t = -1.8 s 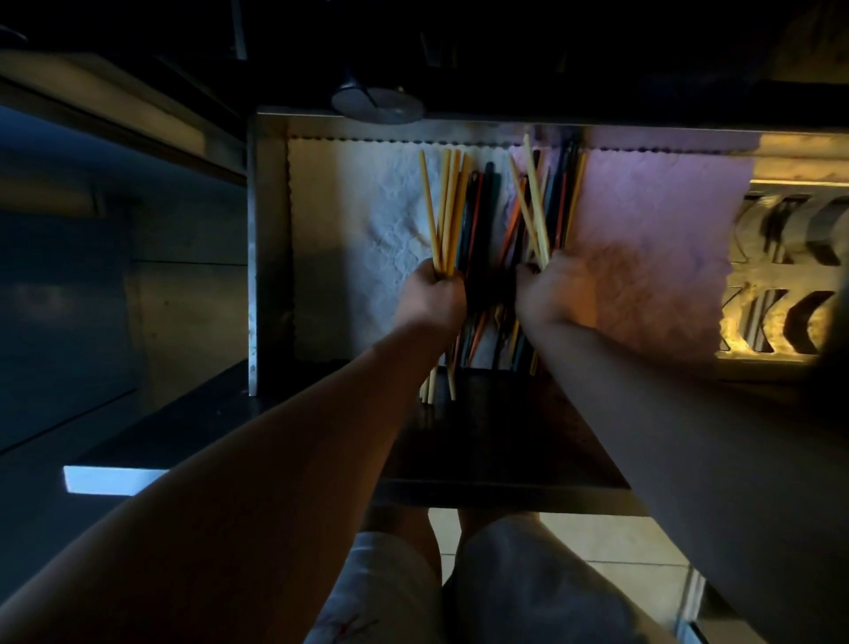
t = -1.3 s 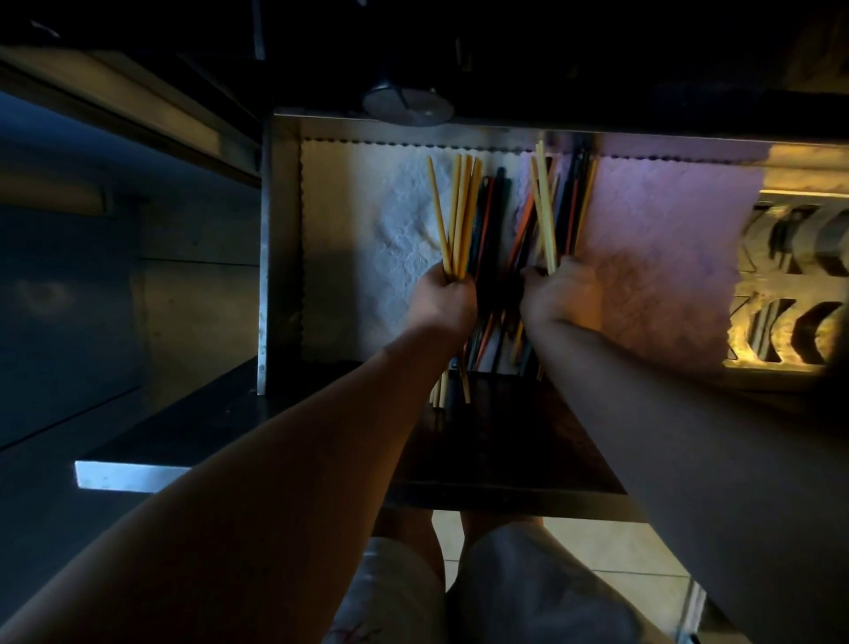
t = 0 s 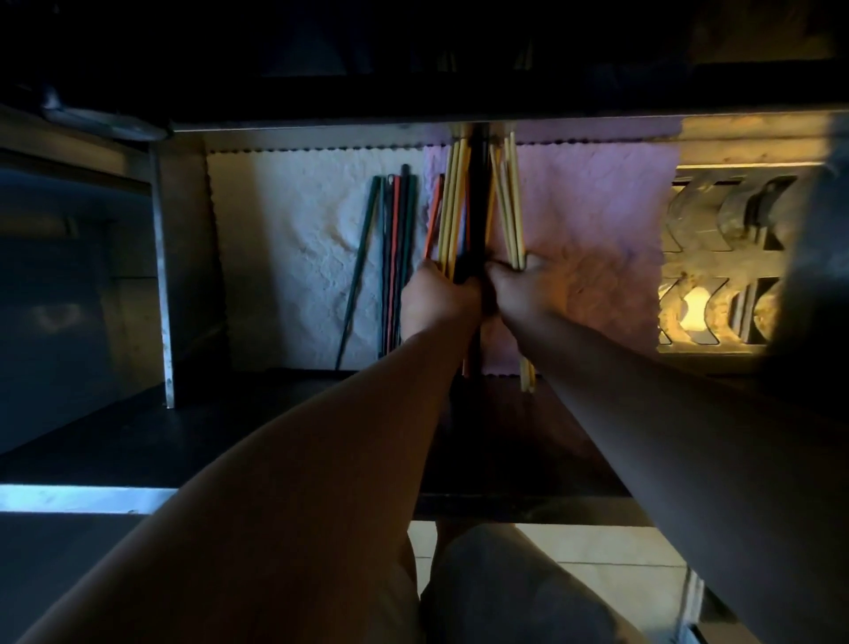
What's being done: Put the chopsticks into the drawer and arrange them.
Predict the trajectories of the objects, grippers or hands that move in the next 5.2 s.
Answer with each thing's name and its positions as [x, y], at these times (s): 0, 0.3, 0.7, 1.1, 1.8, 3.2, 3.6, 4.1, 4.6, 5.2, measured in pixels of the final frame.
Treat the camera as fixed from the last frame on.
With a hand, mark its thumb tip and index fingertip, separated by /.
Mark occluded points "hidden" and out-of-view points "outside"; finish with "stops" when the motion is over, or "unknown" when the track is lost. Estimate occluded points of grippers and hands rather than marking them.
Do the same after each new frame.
bunch of bamboo chopsticks: [446, 270] [415, 272] [396, 271] [387, 273] [353, 270] [414, 267] [365, 268] [236, 284] [237, 268] [228, 257]
bunch of bamboo chopsticks: [519, 266] [512, 260] [508, 261] [508, 261] [496, 263] [568, 274] [502, 297] [317, 282] [302, 271] [291, 261]
left hand: [474, 268]/[445, 274] [434, 275]/[424, 283] [410, 270]/[406, 285] [399, 270]/[394, 283] [360, 270]/[359, 283] [430, 264]/[436, 270] [382, 264]/[389, 275] [243, 263]/[261, 282] [256, 295]/[225, 258] [273, 322]/[246, 239]
right hand: [481, 260]/[501, 276] [486, 255]/[493, 267] [472, 247]/[503, 249] [483, 247]/[499, 249] [465, 255]/[476, 258] [555, 226]/[539, 258] [464, 240]/[469, 274] [281, 270]/[274, 284] [281, 274]/[303, 250] [299, 259]/[315, 229]

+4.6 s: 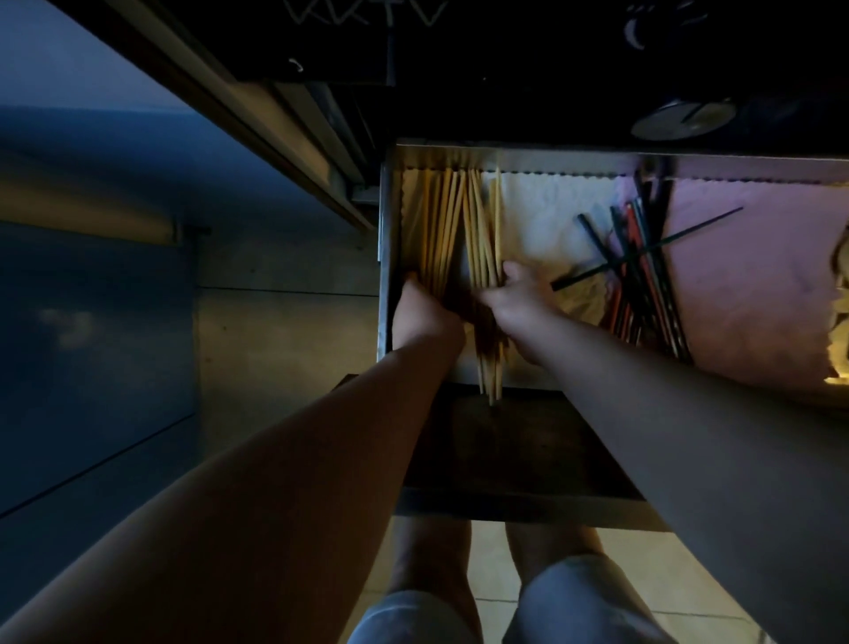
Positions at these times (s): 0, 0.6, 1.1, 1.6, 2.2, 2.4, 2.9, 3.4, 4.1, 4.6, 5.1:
bunch of bamboo chopsticks: [432, 279] [426, 267] [426, 269] [424, 266] [424, 264] [426, 264] [426, 267] [425, 271] stops
left hand: [455, 306]/[414, 269] [462, 333]/[445, 251] [466, 336]/[455, 254] [468, 328]/[441, 245] [468, 321]/[464, 249] [460, 335]/[474, 263] [477, 320]/[481, 278] [491, 325]/[478, 288] [487, 336]/[485, 293] [519, 329]/[528, 282] [482, 355]/[513, 286]
right hand: [472, 287]/[484, 266] [500, 273]/[507, 246] [494, 276]/[498, 252] [489, 268]/[493, 238] [504, 268]/[498, 244] [506, 267]/[499, 246] [510, 277]/[501, 262] [512, 276]/[502, 264] [510, 270]/[491, 258] [539, 279]/[524, 273] [522, 288]/[507, 278]

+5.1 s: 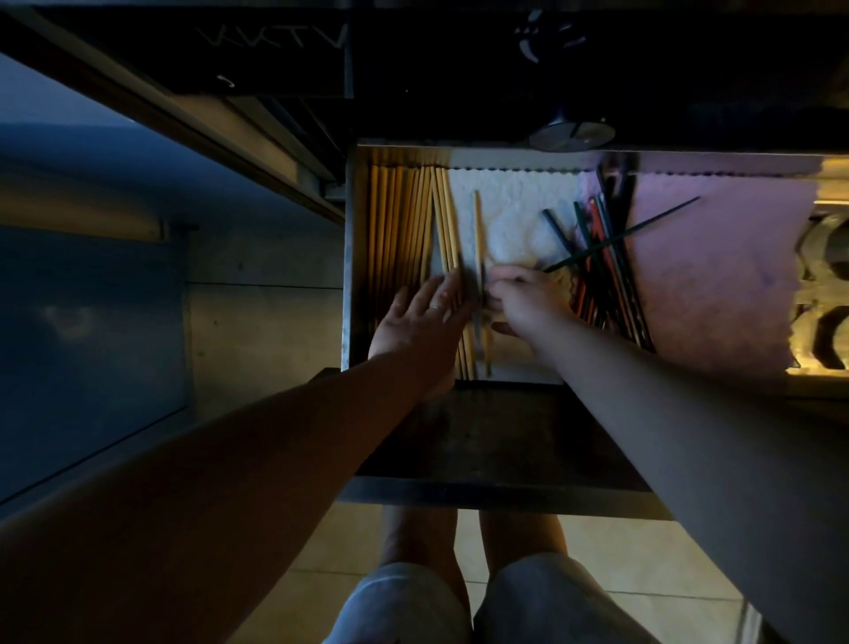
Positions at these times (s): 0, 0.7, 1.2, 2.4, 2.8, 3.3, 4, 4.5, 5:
bunch of bamboo chopsticks: [455, 271] [452, 270] [453, 269] [433, 270] stops
dark green chopstick: [621, 235] [621, 235] [621, 235] [621, 235] [621, 235] [621, 235] [621, 235] [621, 235] [624, 261]
left hand: [449, 349]/[477, 282] [440, 334]/[465, 271] [419, 321]/[431, 261] [407, 325]/[420, 265] [419, 323]/[435, 262] [417, 331]/[437, 261] [420, 339]/[437, 263] [524, 329]/[529, 267] [588, 294]/[575, 292]
right hand: [487, 284]/[473, 274] [476, 279]/[467, 267] [443, 267]/[463, 258] [429, 265]/[440, 264] [454, 259]/[458, 257] [464, 263]/[472, 254] [471, 297]/[460, 296] [598, 305]/[583, 289] [654, 305]/[654, 290]

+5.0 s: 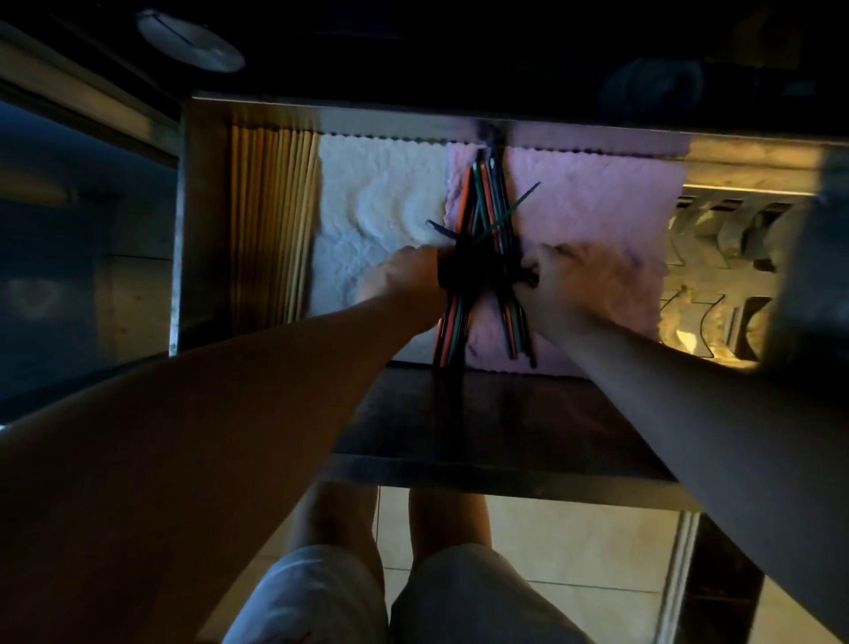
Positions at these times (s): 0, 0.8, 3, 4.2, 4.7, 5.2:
pair of black chopsticks: hidden hidden hidden [430, 231] [452, 229] [486, 238]
pair of black chopsticks: hidden hidden [518, 260] [499, 243] [524, 236] [559, 259]
red chopstick: hidden hidden [421, 267] [401, 266] stops
left hand: [445, 269]/[439, 267] [461, 268]/[447, 247] [466, 246]/[447, 240] [434, 212]/[428, 232] [459, 212]/[458, 227] [513, 218]/[478, 246]
right hand: [515, 284]/[520, 270] [512, 271]/[509, 257] [512, 243]/[496, 265] [471, 233]/[490, 233] [522, 224]/[515, 235] [591, 220]/[568, 229]

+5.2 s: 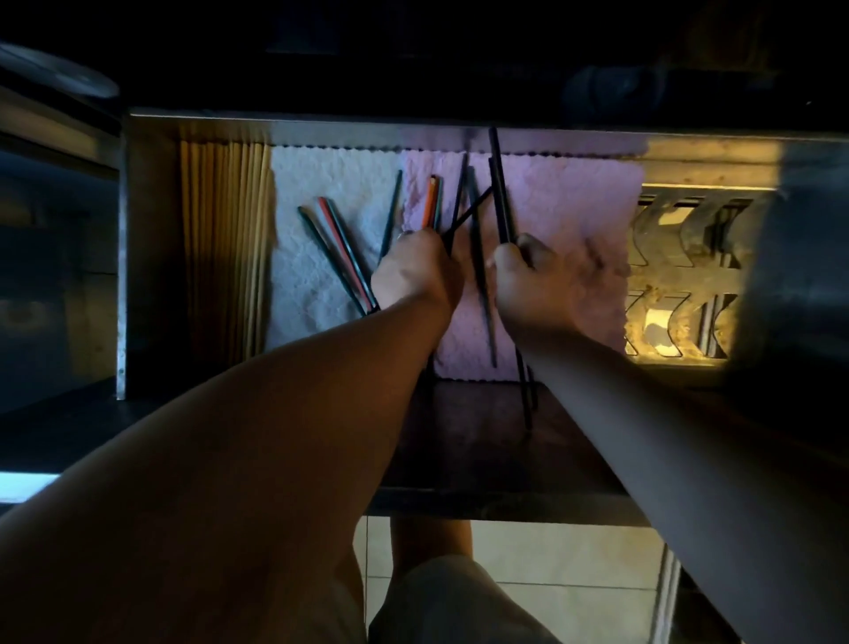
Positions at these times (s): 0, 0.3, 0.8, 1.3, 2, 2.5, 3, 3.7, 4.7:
pair of black chopsticks: [444, 246] [434, 245] [311, 272] [365, 263] [288, 259] [288, 262] [284, 261] [273, 261] [275, 260]
pair of black chopsticks: [511, 266] [503, 264] [473, 257] [473, 267] [356, 266] [321, 265] [293, 259] stops
red chopstick: [356, 276] [356, 276] [356, 276] [405, 260] [411, 240] stops
left hand: [468, 225]/[438, 253] [449, 232]/[433, 249] [325, 273]/[316, 262] [369, 257]/[381, 236] [290, 259]/[298, 246] [274, 277]/[268, 243] [270, 297]/[291, 223] [252, 304]/[266, 235] [312, 313]/[331, 256]
right hand: [538, 226]/[520, 234] [477, 230]/[473, 253] [448, 224]/[433, 256] [450, 239]/[435, 263] [341, 248]/[328, 262] [309, 269]/[307, 255] [306, 253]/[284, 256] [296, 246]/[310, 227] [390, 268]/[391, 253]

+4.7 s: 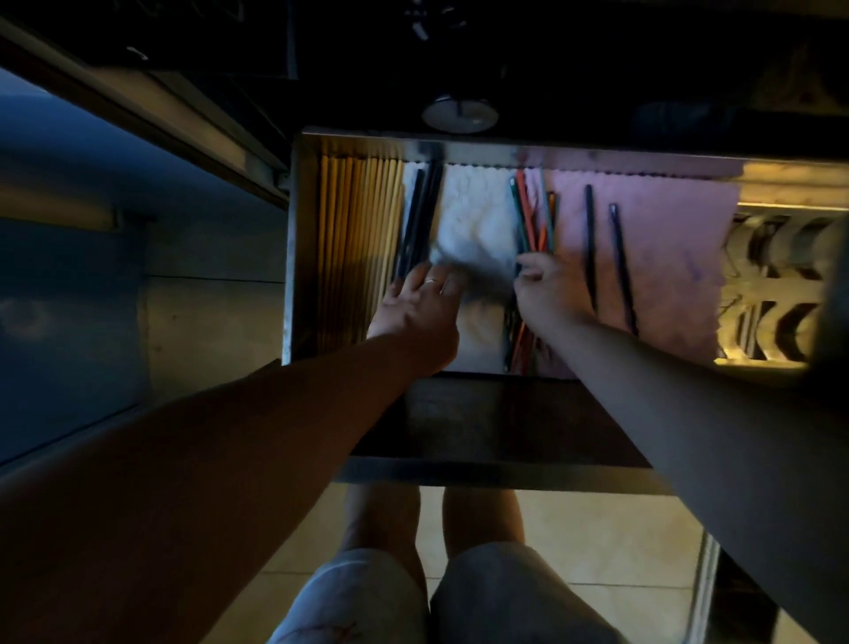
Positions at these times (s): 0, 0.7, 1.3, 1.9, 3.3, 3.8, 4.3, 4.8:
red chopstick: [533, 247] [555, 236] [606, 244] [636, 258] [653, 258] [649, 255] [642, 253] [650, 257]
green chopsticks: hidden [522, 272] [515, 275] [515, 278] [549, 265] [569, 255] [563, 255] [587, 259]
dark green chopstick: [626, 283] [626, 283] [626, 283] [626, 283] [626, 283] [628, 284] [614, 286] [648, 277]
left hand: [449, 316]/[464, 264] [542, 278]/[514, 258] [522, 296]/[507, 291] [538, 296]/[525, 301] [566, 277]/[540, 274] [578, 264]/[559, 263] [584, 247]/[565, 258] [608, 264]/[581, 269]
right hand: [523, 275]/[516, 262] [629, 268]/[630, 229] [644, 266]/[638, 265] [632, 275]/[627, 289] [626, 289]/[618, 277] [643, 280]/[636, 264] [622, 261]/[632, 254] [650, 264]/[641, 267]

